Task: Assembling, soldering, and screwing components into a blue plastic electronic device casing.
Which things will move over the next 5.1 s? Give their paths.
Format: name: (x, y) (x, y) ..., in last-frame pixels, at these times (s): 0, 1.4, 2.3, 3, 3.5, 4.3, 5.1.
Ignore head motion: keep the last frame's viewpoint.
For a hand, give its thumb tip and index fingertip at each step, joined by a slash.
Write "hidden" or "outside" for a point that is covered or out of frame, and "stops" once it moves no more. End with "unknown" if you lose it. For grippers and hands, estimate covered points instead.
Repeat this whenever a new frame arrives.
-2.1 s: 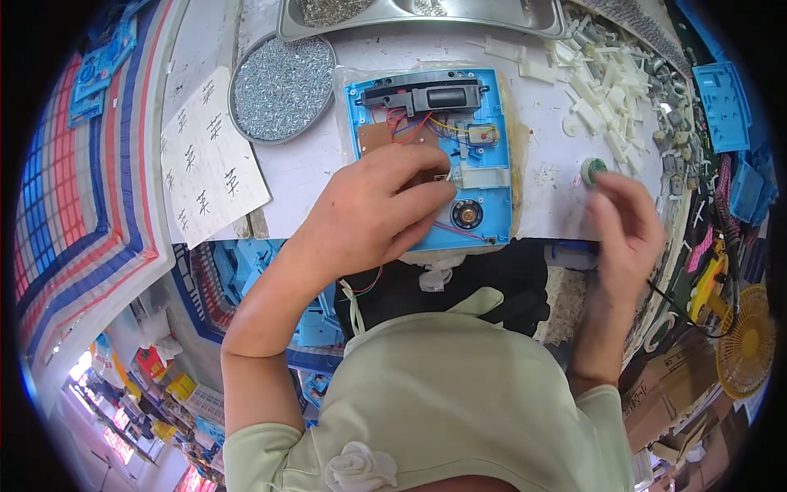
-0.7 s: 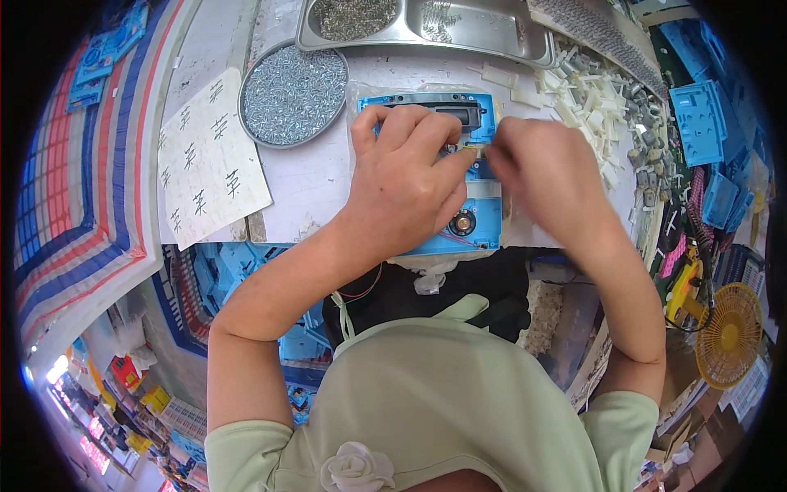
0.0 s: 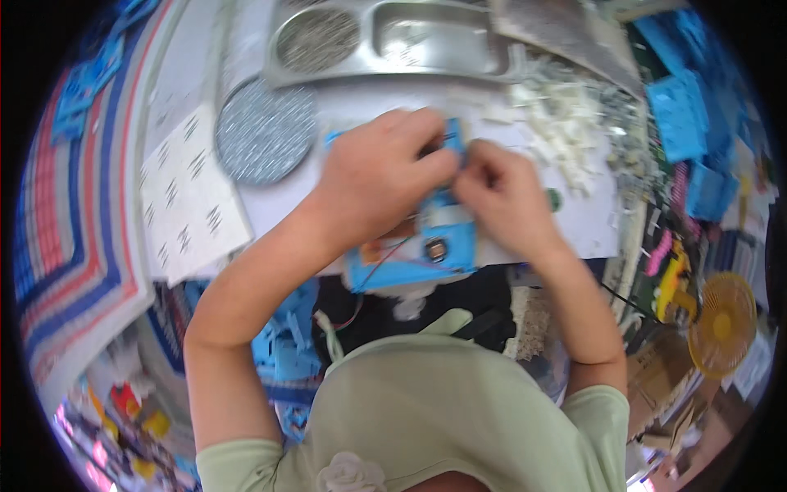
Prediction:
blue plastic back cover: hidden (695, 124) (407, 198) (399, 202) stops
left hand: (428, 175)/(433, 164) (441, 153)/(413, 81) (374, 198)/(339, 138) (356, 204)/(330, 160) (259, 141)/(254, 140) (340, 159)/(324, 155) (330, 163)/(321, 163)
right hand: (448, 184)/(460, 181) (734, 138)/(713, 116) (462, 229)/(467, 181) (465, 253)/(449, 203) (282, 113)/(282, 106) (448, 105)/(454, 104) (475, 113)/(474, 113)

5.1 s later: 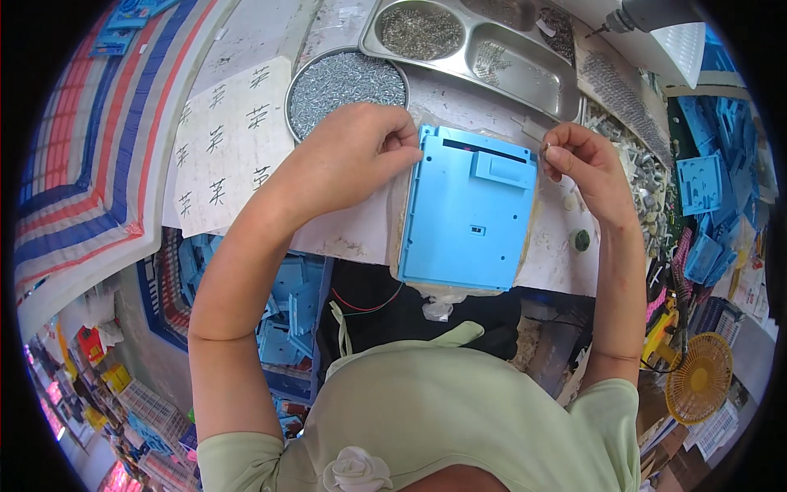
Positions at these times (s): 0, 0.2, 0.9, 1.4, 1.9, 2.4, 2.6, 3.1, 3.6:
left hand: (413, 155)/(400, 152) (408, 153)/(398, 148) (420, 141)/(409, 128) (516, 144)/(504, 134) (540, 214)/(521, 201) (471, 218)/(471, 212) (471, 238)/(473, 233) (477, 260)/(483, 252) (467, 270)/(491, 253)
right hand: (545, 151)/(541, 150) (542, 154)/(542, 152) (564, 169)/(569, 159) (566, 219)/(572, 210) (544, 226)/(553, 216) (514, 222)/(531, 215) (515, 225)/(529, 214) (521, 220)/(537, 211) (554, 248)/(563, 243)

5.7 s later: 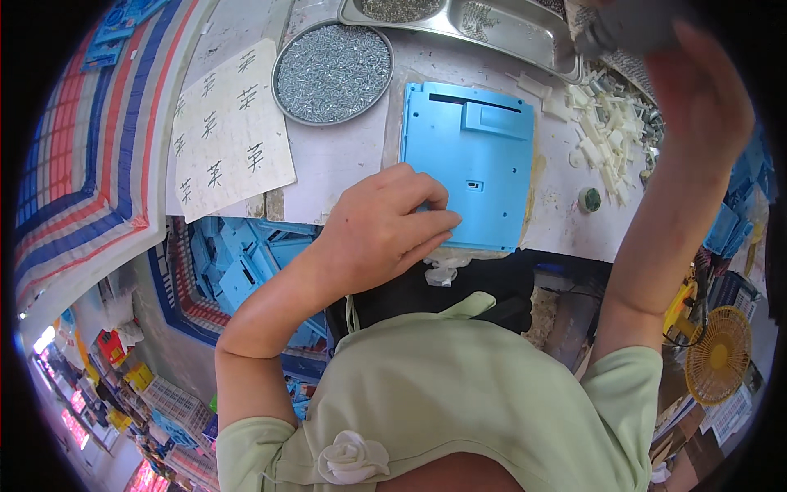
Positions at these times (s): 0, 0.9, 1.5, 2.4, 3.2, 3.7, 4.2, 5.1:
gray electric screwdriver: (646, 27) (711, 230) (714, 275) (691, 274) (671, 310) (654, 332) (662, 328) (704, 150)
left hand: (438, 236)/(453, 219) (508, 182)/(514, 169) (505, 233)/(503, 218) (487, 215)/(489, 210) (321, 46)/(303, 49) (453, 184)/(447, 171) (473, 211)/(477, 195) (470, 216)/(466, 206)

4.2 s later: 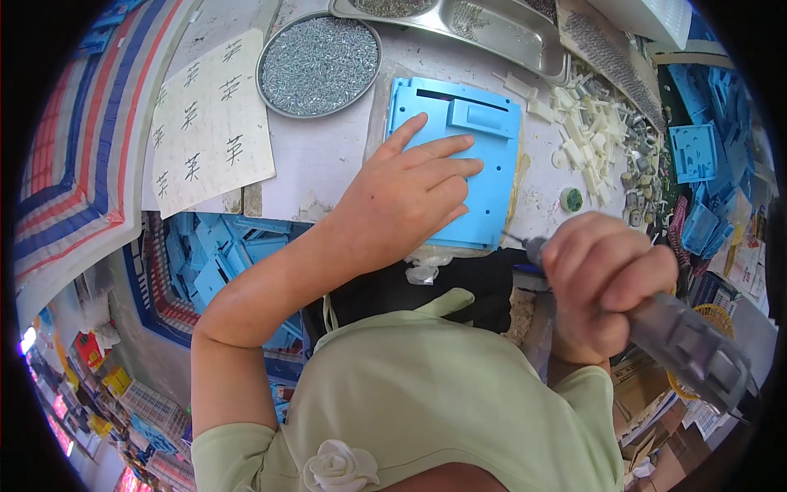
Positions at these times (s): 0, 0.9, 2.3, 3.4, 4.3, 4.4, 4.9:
gray electric screwdriver: (652, 317) (692, 147) (652, 93) (647, 152) outside (534, 15) (614, 87)
left hand: (456, 207)/(460, 190) (452, 212)/(449, 201) (457, 217)/(456, 205) (436, 200)/(425, 184) (432, 199)/(419, 192) (432, 196)/(423, 186) (420, 180)/(413, 165)
right hand: (551, 321)/(591, 292) (643, 129)/(639, 128) (559, 77)/(571, 70) (636, 248)/(604, 144) (417, 1)/(453, 6) (385, 46)/(433, 41) (649, 201)/(551, 37)

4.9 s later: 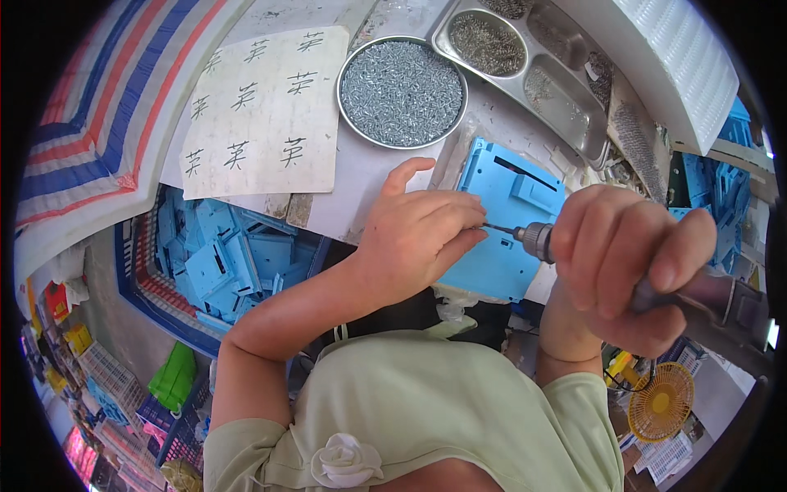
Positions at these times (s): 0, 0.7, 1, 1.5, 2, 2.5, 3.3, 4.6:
gray electric screwdriver: (676, 298) (641, 296) (608, 315) (639, 338) (594, 366) (611, 376) (644, 330) (710, 278)
left hand: (474, 234)/(477, 222) (408, 101)/(406, 90) (420, 119)/(421, 107) (441, 240)/(449, 223) (398, 249)/(428, 183) (431, 228)/(482, 208) (495, 246)/(522, 232) outside
right hand: (668, 343)/(666, 259) (580, 329)/(583, 255) (470, 327)/(512, 276) (581, 423)/(594, 334) (493, 402)/(520, 344) (536, 405)/(560, 355) (631, 314)/(627, 295) (698, 276)/(690, 245)

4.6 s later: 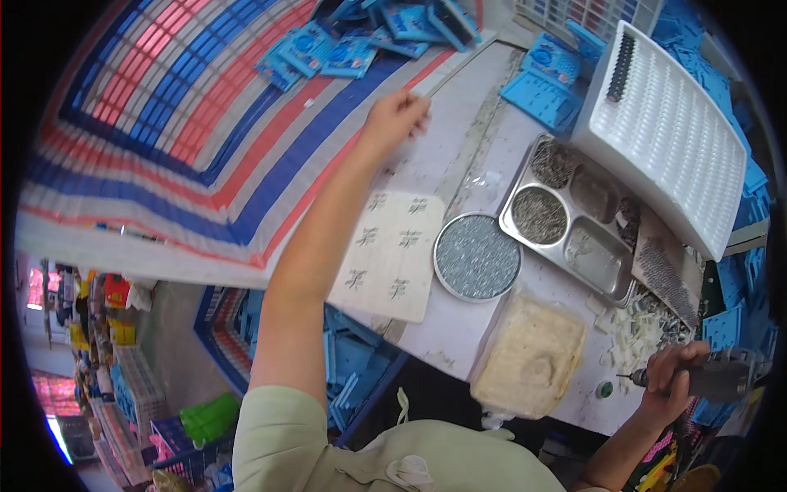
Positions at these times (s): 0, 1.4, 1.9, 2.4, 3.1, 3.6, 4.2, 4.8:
gray electric screwdriver: (711, 375) hidden hidden (695, 265) hidden hidden hidden hidden
blue plastic device casing with circuit board and loose wires: (541, 101) (524, 365) (532, 347) (540, 349) (547, 352) stops
left hand: (427, 108)/(425, 113) (520, 352)/(538, 300) (520, 329)/(534, 286) (534, 334)/(551, 300) (521, 418)/(535, 414) (527, 419)/(536, 414) stops
right hand: (685, 377)/(686, 353) (569, 362)/(593, 328) (577, 330)/(591, 306) (589, 339)/(596, 316) (569, 392)/(570, 381) (553, 366)/(556, 369) stops

